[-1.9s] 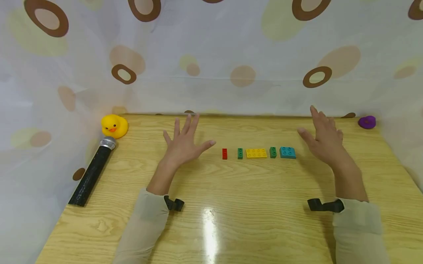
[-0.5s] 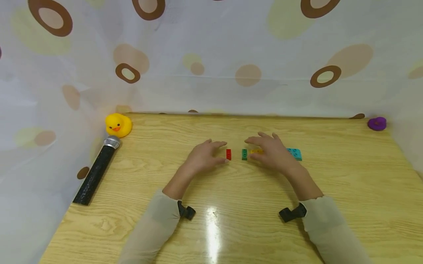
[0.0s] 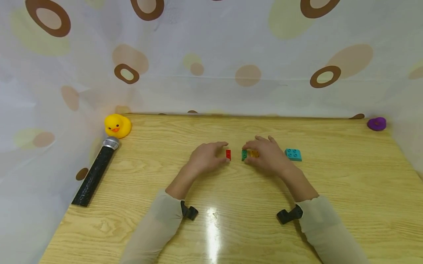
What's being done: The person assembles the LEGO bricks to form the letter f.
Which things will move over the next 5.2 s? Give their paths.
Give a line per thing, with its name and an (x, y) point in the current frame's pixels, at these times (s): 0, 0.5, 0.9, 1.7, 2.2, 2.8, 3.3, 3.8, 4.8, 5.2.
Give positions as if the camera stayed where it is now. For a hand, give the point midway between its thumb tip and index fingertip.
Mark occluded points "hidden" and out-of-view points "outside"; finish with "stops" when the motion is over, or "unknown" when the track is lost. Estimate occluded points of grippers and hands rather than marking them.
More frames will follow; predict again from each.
small green LEGO brick: (244, 155) (244, 156) (244, 155) (239, 154) (238, 154) (235, 156) stops
left hand: (233, 151) (234, 155) (234, 156) (236, 157) stops
right hand: (248, 154) (248, 156) (248, 153) (242, 152) (241, 152) (238, 155) stops

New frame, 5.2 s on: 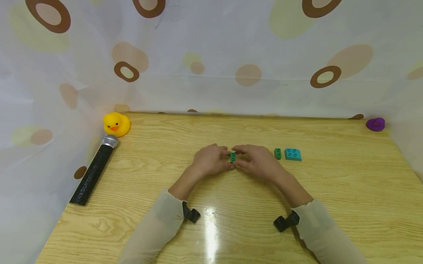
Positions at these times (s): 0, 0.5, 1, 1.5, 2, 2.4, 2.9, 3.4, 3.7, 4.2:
flat yellow LEGO plate: (264, 154) (264, 154) (264, 154) (264, 154) (262, 155) (261, 155) (262, 148) (260, 143) (259, 143) (249, 146)
right hand: (238, 155) (257, 144) (270, 144) (270, 150) (269, 153) (269, 153) (269, 146) (268, 142) (267, 141) (258, 144)

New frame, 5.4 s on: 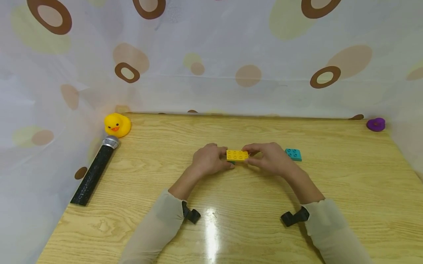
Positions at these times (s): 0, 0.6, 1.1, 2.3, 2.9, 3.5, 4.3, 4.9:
right hand: (247, 155) (246, 156) (245, 156) (245, 157) (246, 155) (268, 144) (279, 151) (279, 151)

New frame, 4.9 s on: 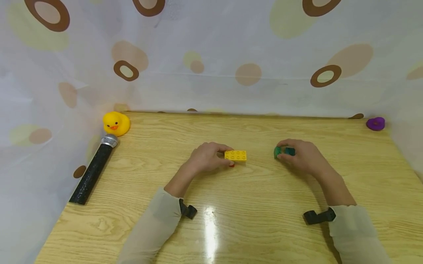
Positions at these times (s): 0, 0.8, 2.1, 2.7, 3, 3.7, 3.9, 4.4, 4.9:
small green LEGO brick: (278, 152) (263, 144) (234, 152) stops
right hand: (279, 150) (266, 144) (237, 152) (236, 153) (236, 153) (237, 154) (237, 154) (238, 152) (263, 141)

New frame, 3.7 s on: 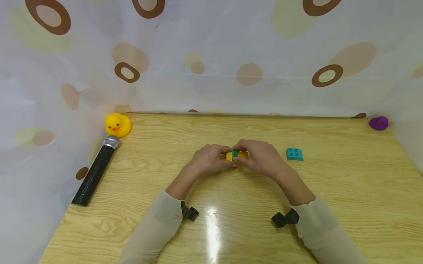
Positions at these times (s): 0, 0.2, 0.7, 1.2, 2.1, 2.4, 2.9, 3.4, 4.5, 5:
wide turquoise LEGO brick: (295, 154) (295, 154) (295, 154) (295, 154) (295, 153) (294, 154) (284, 150) (265, 141) (240, 151) (241, 151)
right hand: (238, 154) (238, 155) (240, 153) (264, 142) (295, 151) (293, 152) (283, 149) (265, 141) (240, 150) (241, 150)

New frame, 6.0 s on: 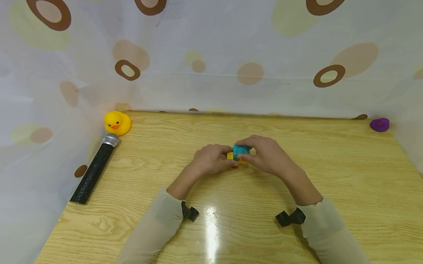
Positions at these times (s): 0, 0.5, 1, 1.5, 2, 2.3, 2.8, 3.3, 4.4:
small red LEGO brick: (235, 166) (235, 167) (235, 167) (235, 167) (232, 164) (234, 162) (234, 157) (236, 163) (235, 169)
flat yellow LEGO plate: (231, 156) (230, 156) (230, 156) (231, 156) (230, 154) (237, 148) (236, 143) (238, 150) (238, 156)
small green LEGO brick: (235, 159) (236, 159) (235, 159) (235, 159) (234, 156) (235, 147) (232, 139) (234, 146) (236, 151)
wide turquoise LEGO brick: (241, 150) (241, 151) (241, 151) (241, 150) (240, 148) (241, 139) (238, 131) (238, 138) (242, 147)
left hand: (241, 156) (241, 156) (241, 157) (241, 157) (240, 154) (241, 145) (238, 134) (238, 139) (238, 150)
right hand: (241, 151) (241, 151) (241, 151) (240, 151) (238, 146) (242, 137) (246, 133) (247, 140) (250, 150)

